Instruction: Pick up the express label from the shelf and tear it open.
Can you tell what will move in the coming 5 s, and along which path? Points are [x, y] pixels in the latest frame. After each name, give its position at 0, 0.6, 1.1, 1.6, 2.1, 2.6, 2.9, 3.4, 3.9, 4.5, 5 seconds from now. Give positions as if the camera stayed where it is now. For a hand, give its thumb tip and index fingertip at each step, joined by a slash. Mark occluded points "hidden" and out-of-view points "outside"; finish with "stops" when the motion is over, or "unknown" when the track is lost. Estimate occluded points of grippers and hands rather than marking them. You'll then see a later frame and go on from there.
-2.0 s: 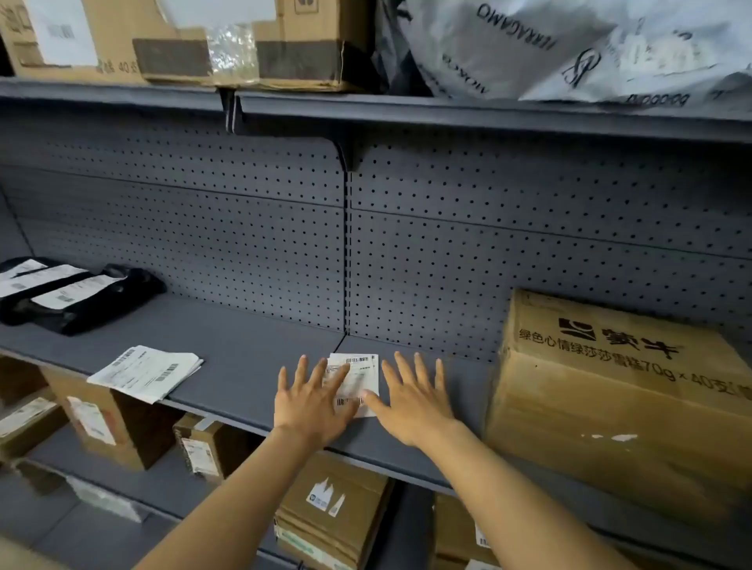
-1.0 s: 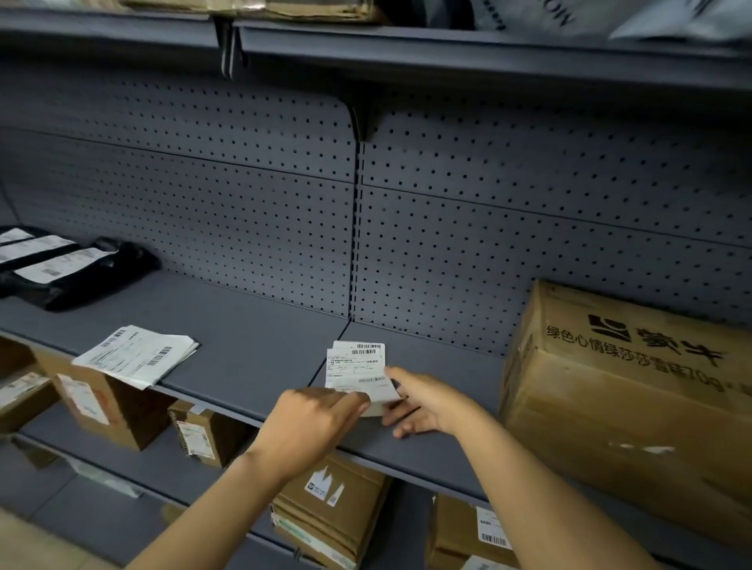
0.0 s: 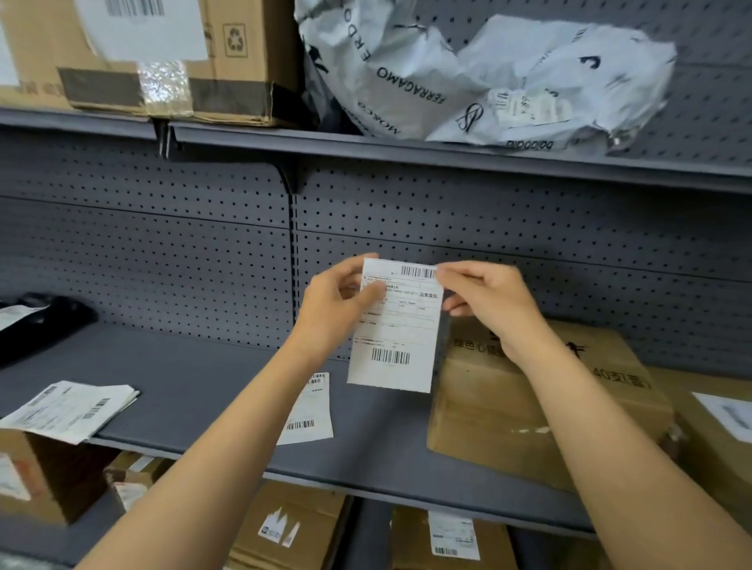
white express label with barcodes: [396, 326] [400, 334] [408, 339] [420, 328] [413, 339] [412, 342] [421, 342] [411, 335] [416, 315] [346, 281] [247, 286]
translucent white backing paper: hidden hidden hidden hidden hidden hidden hidden hidden [425, 294] [401, 281] [360, 299]
left hand: [381, 285]/[378, 259] [394, 284]/[398, 256] [395, 282]/[384, 255] [438, 275]/[435, 264] [429, 275]/[434, 271] [427, 282]/[437, 276] [425, 282]/[430, 273] [418, 277]/[430, 272] [387, 274]/[398, 281] [300, 277]/[311, 282] [172, 286]/[183, 284]
right hand: [439, 272]/[433, 267] [461, 285]/[442, 286] [439, 283]/[429, 291] [442, 272]/[430, 269] [437, 278]/[428, 277] [439, 284]/[429, 287] [435, 279]/[424, 279] [431, 280]/[425, 282] [440, 291]/[432, 295] [445, 289]/[435, 298] [435, 282]/[423, 289]

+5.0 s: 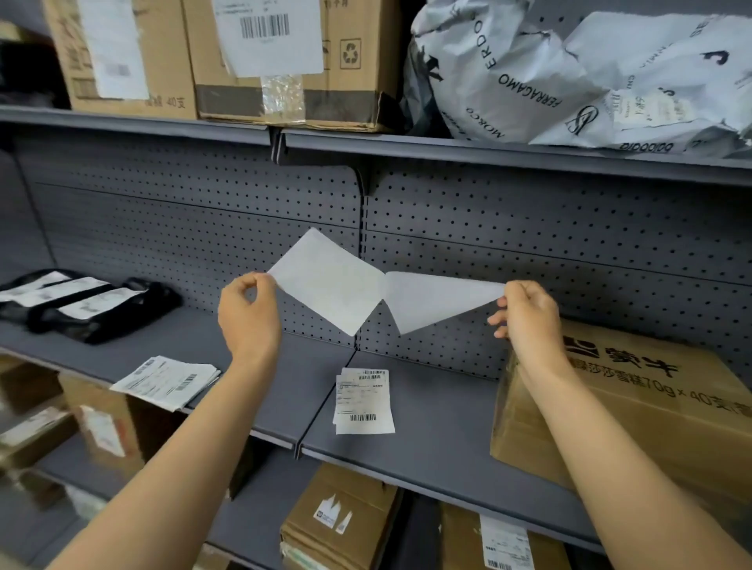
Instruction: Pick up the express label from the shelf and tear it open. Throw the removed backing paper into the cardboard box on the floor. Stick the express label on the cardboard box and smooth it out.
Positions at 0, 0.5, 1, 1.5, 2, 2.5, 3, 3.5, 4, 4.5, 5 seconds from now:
white express label with barcodes: [328, 281] [155, 353] outside outside outside outside outside outside outside outside [127, 327]
translucent white backing paper: [432, 300] [325, 326] [0, 460] outside outside outside outside outside outside hidden hidden
left hand: [264, 277]/[274, 276] [104, 313]/[105, 324] outside outside outside outside outside outside outside outside [80, 325]/[90, 333]
right hand: [511, 287]/[499, 294] [303, 301]/[302, 315] outside outside outside outside outside outside outside outside [169, 313]/[179, 318]

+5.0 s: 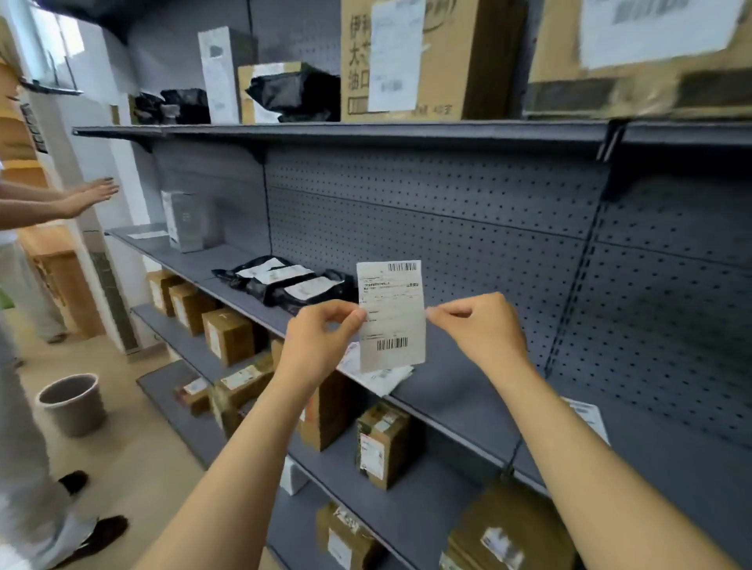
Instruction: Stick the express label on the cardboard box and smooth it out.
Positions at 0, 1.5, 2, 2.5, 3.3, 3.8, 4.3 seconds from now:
white express label with barcodes: [391, 315] outside outside outside outside outside outside
left hand: [359, 307]/[364, 315] outside outside outside outside outside outside
right hand: [427, 307]/[430, 314] outside outside outside outside outside outside

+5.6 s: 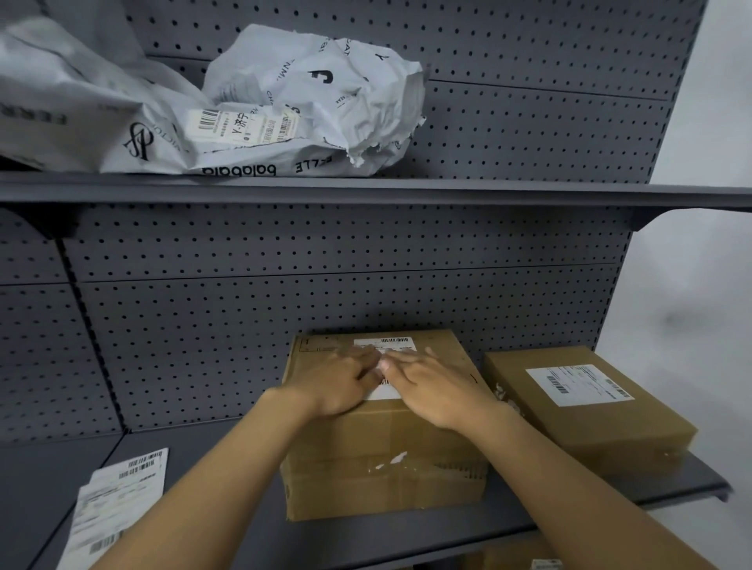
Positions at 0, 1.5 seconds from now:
left hand: [384, 369]/[381, 349] [367, 389]/[342, 351]
right hand: [386, 361]/[379, 354] [431, 372]/[434, 354]

